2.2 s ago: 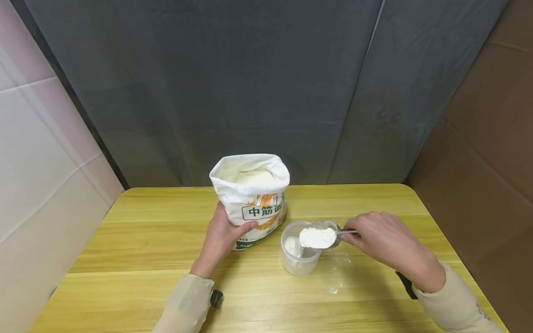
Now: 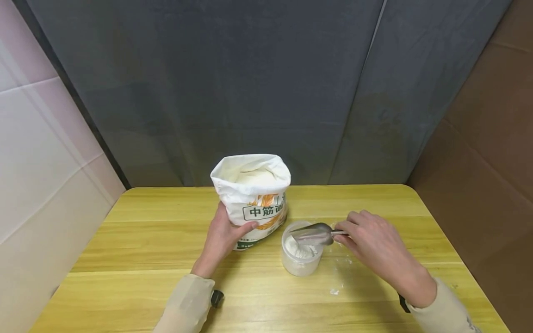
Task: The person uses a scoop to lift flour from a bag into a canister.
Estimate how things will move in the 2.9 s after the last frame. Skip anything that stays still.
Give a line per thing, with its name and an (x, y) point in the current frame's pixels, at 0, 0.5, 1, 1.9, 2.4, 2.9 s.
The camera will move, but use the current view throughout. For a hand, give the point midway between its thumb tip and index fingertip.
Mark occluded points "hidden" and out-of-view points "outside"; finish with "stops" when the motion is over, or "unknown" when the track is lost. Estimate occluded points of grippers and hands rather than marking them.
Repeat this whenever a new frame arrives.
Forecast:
metal scoop: (316, 234) (317, 234) (321, 228) (318, 188) (301, 172) hidden
right hand: (323, 234) (324, 234) (331, 231) (325, 204) (311, 181) unknown

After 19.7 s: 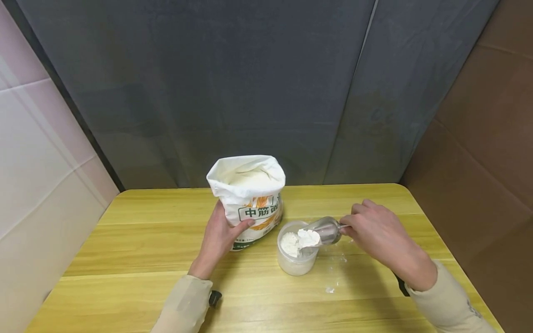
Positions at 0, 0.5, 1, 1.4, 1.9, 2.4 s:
metal scoop: (323, 231) (325, 231) (324, 218) (326, 206) (316, 190) hidden
right hand: (330, 231) (330, 228) (333, 222) (335, 213) (324, 199) unknown

